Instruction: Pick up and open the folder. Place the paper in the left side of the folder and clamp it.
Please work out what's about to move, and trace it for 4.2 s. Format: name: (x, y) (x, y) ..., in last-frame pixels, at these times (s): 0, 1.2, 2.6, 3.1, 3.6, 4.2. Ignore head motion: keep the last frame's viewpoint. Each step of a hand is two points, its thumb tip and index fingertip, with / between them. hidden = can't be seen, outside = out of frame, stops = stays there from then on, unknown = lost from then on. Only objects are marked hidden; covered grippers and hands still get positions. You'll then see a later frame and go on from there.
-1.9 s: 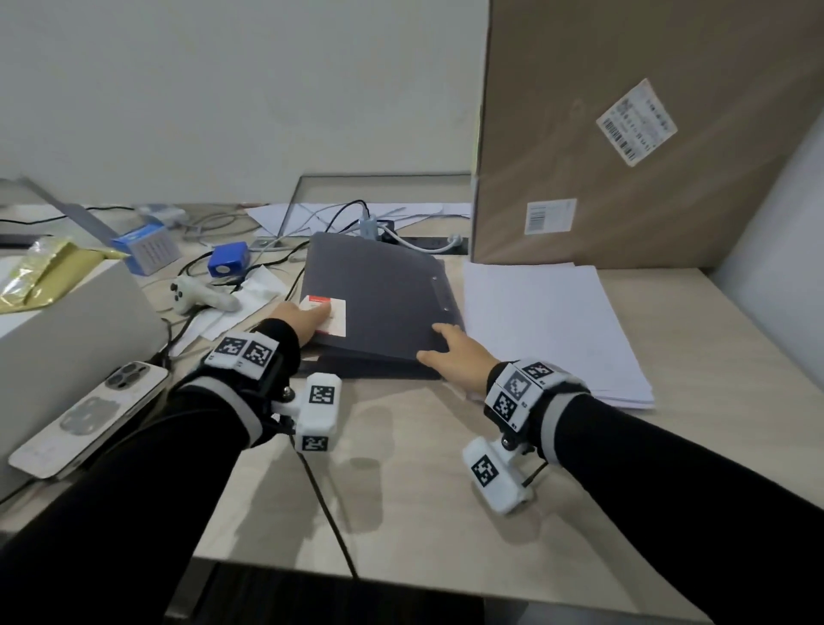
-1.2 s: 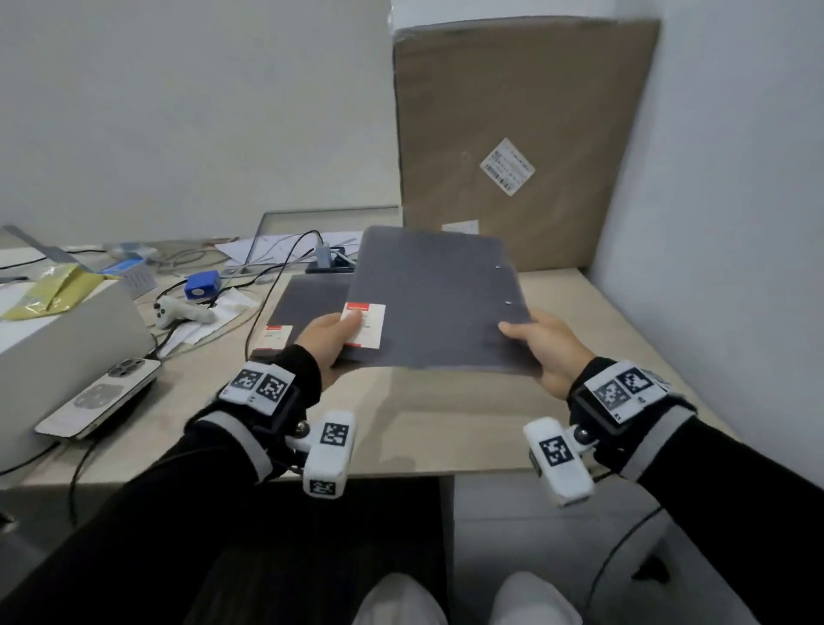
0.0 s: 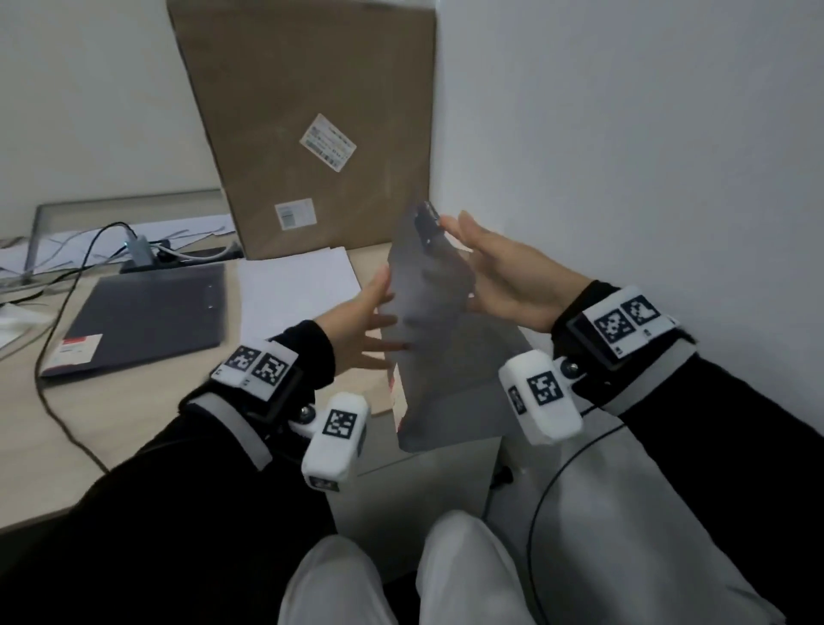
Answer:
gray plastic clip folder: (438, 341) (427, 394) (413, 439) (403, 441) (393, 445) (394, 448)
left hand: (387, 262)/(401, 295) (250, 451)/(240, 393) (296, 369)/(292, 360) (369, 398)/(354, 355) (360, 397)/(348, 356) (361, 397)/(349, 356)
right hand: (451, 222)/(413, 225) (368, 427)/(367, 371) (352, 396)/(356, 356) (394, 357)/(397, 320) (389, 359)/(389, 334) (473, 321)/(468, 317)

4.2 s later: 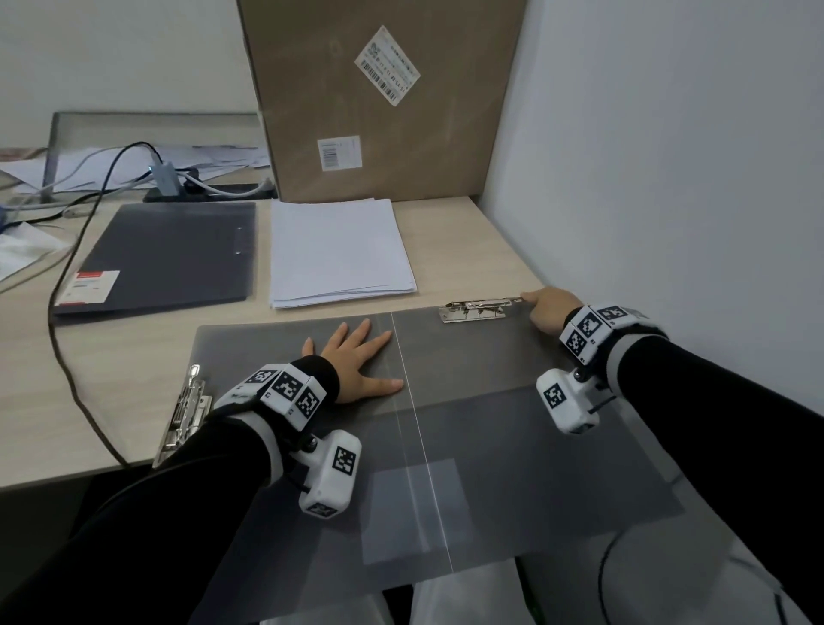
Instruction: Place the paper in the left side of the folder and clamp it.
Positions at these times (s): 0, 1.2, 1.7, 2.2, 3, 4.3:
sheaf of white paper: (339, 249) (339, 244) (340, 243) (337, 240) (336, 216) (363, 282)
left hand: (403, 384)/(391, 331) (308, 267)/(281, 259) (303, 254)/(279, 249) (280, 254)/(276, 254) (286, 239)/(286, 225) (254, 322)/(252, 311)
right hand: (540, 308)/(531, 300) (383, 272)/(404, 253) (373, 271)/(393, 263) (382, 268)/(401, 262) (395, 253)/(390, 239) (410, 311)/(415, 308)

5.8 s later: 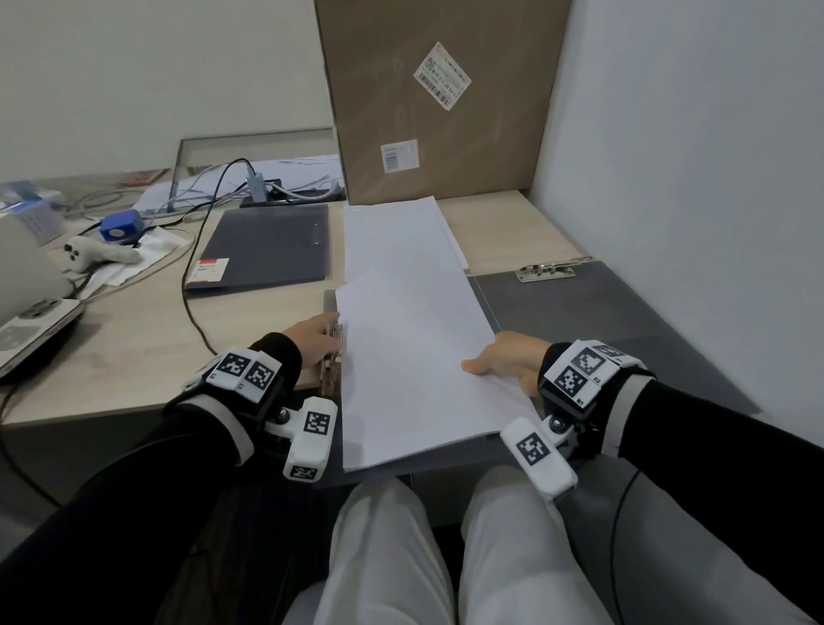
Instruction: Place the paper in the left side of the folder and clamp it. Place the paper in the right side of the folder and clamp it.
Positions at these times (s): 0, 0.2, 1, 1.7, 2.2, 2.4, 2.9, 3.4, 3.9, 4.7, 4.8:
gray plastic clip folder: (547, 322) (548, 324) (546, 323) (546, 323) (543, 320) (545, 318) (494, 300) (490, 284) stops
sheaf of white paper: (418, 361) (415, 366) (417, 366) (419, 376) stops
left hand: (340, 350)/(352, 326) (336, 350)/(338, 320) (360, 358)/(353, 323) (364, 362)/(357, 330) (337, 315)/(329, 308) (333, 305)/(330, 321) (340, 400)/(336, 333) (348, 344)/(334, 325) (364, 253)/(340, 251) (359, 236)/(350, 250) (354, 241)/(343, 246)
right hand: (460, 361)/(486, 355) (451, 371)/(474, 362) (448, 375)/(470, 364) (414, 369)/(420, 300) (393, 388)/(398, 317) (391, 387)/(398, 316) (393, 386)/(397, 317) (400, 326)/(408, 308) (443, 251)/(465, 239) (425, 244)/(447, 245) (431, 247)/(450, 248)

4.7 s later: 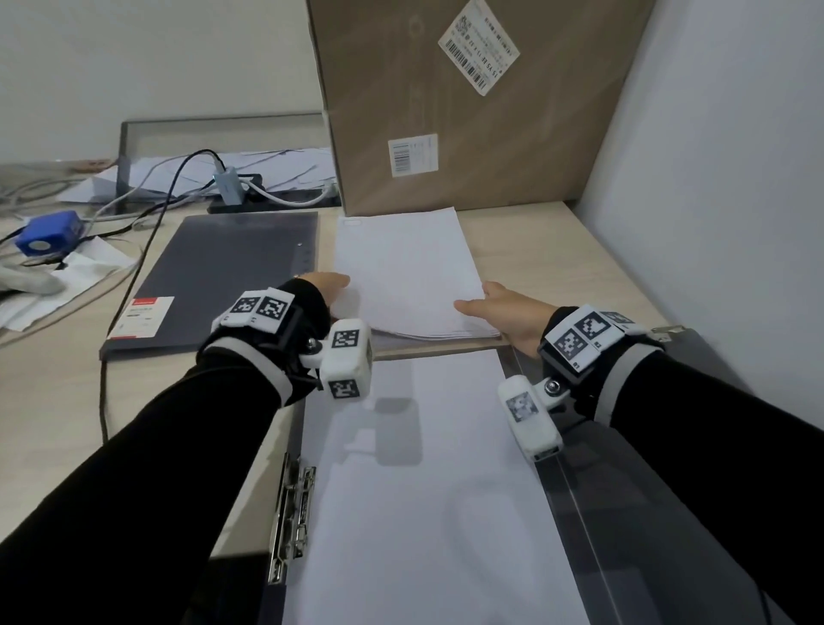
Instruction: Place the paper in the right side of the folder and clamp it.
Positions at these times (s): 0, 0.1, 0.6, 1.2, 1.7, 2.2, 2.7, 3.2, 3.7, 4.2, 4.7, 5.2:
gray plastic clip folder: (579, 490) (579, 490) (579, 490) (579, 490) outside (517, 623) (499, 550) stops
sheaf of white paper: (408, 274) (406, 273) (436, 214) (436, 267) (703, 361) (674, 424) (651, 523) (660, 589) (671, 595) (660, 587) (662, 582) (667, 585)
left hand: (350, 279)/(339, 291) (343, 284)/(330, 285) (331, 295)/(337, 262) (381, 347)/(372, 346) (533, 457)/(537, 422) (502, 459)/(483, 446) (531, 462)/(519, 440) (540, 471)/(514, 417) (549, 484)/(503, 418) (541, 489)/(505, 414) (543, 500)/(508, 439) (590, 428)/(552, 381)
right hand: (444, 299)/(472, 286) (451, 298)/(475, 289) (499, 248)/(482, 233) (481, 357)/(482, 344) (774, 427)/(766, 412) (734, 507)/(708, 485) (728, 555)/(694, 536) (760, 574)/(743, 564) (784, 589)/(781, 594) (772, 566)/(775, 568) (791, 568)/(787, 532) (714, 490)/(735, 407)

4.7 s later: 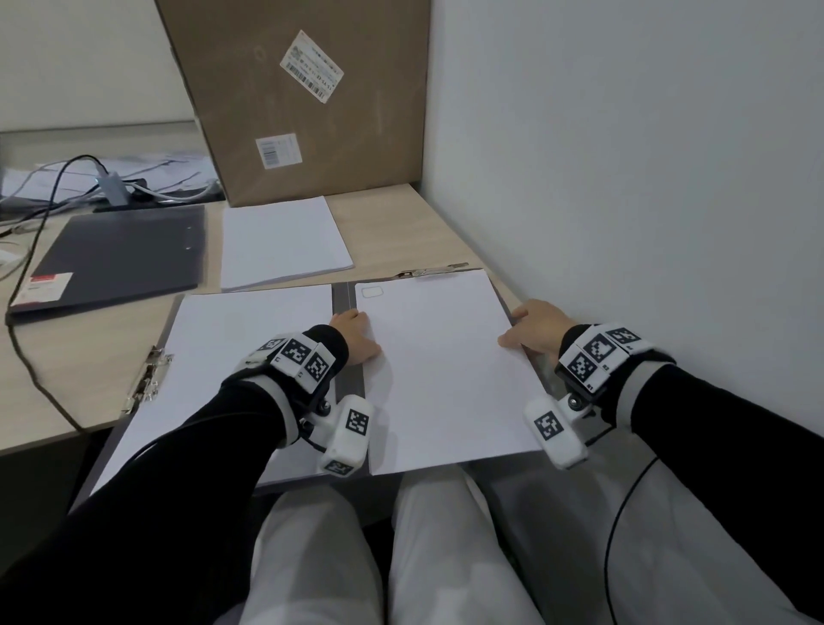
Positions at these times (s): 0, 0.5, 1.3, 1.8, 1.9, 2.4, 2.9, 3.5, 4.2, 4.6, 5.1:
gray plastic clip folder: (352, 380) (352, 380) (346, 376) (342, 405) (342, 410) (345, 420) (346, 338) (384, 354) (383, 326) (389, 308) (463, 276)
sheaf of white paper: (216, 361) (216, 361) (216, 361) (216, 361) (216, 361) (216, 361) (216, 361) (216, 361) (297, 314) (382, 277) hidden
sheaf of white paper: (444, 367) (449, 372) (447, 389) (449, 387) (450, 386) (446, 375) (446, 365) (477, 300) (474, 293) (466, 300) hidden
left hand: (376, 343)/(358, 321) (395, 290)/(378, 276) (442, 235)/(438, 240) (386, 273)/(385, 270) (389, 280)/(385, 274) (390, 285)/(382, 263) (409, 396)/(407, 349) (386, 340)/(373, 293) (224, 282)/(190, 296) (381, 172)/(395, 181) (417, 319)/(392, 301)
right hand: (506, 342)/(515, 334) (466, 312)/(487, 274) (450, 312)/(478, 277) (450, 311)/(477, 277) (451, 311)/(478, 276) (464, 289)/(487, 267) (507, 349)/(524, 357) (550, 316)/(549, 272) (538, 293)/(533, 256) (535, 230)/(499, 255) (523, 282)/(508, 252)

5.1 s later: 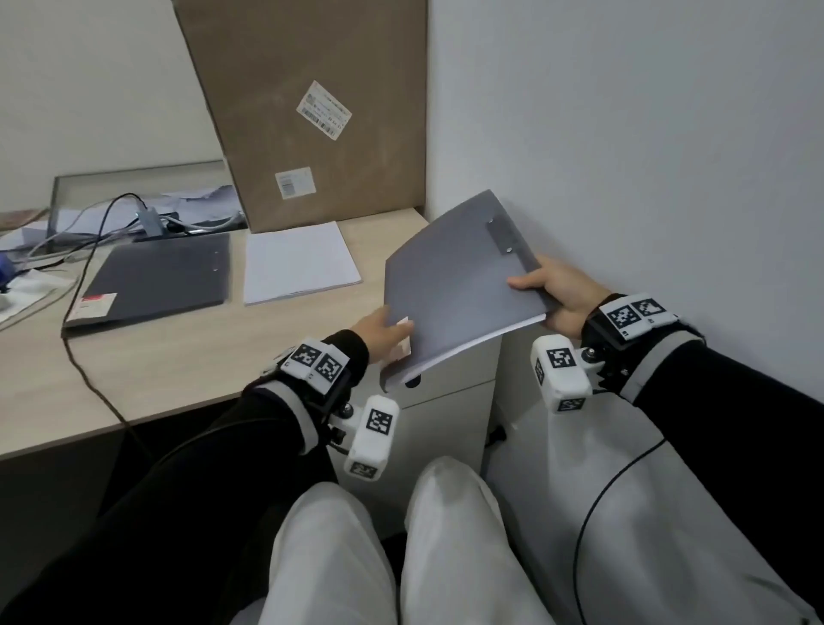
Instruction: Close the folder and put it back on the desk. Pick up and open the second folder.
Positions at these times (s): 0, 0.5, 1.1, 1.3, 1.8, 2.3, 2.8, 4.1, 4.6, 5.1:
gray plastic clip folder: (457, 283) (425, 271) (406, 236) (403, 233) stops
gray plastic clip folder: (154, 277) (154, 277) (154, 277) (154, 277) (154, 277) (170, 282) (169, 273) (419, 300) (426, 315) (342, 338)
left hand: (416, 321)/(394, 308) (374, 297)/(379, 297) (391, 266)/(377, 267) (387, 254)/(385, 259) (281, 254)/(289, 250) (113, 301)/(76, 308) (89, 277)/(91, 285) (441, 381)/(424, 312) (382, 305)/(386, 263) (223, 367)/(253, 398)
right hand: (509, 285)/(495, 260) (480, 259)/(472, 259) (444, 244)/(454, 250) (442, 244)/(449, 245) (392, 238)/(385, 233) (209, 273)/(223, 275) (195, 288)/(218, 286) (468, 305)/(455, 293) (456, 286)/(461, 281) (339, 360)/(366, 323)

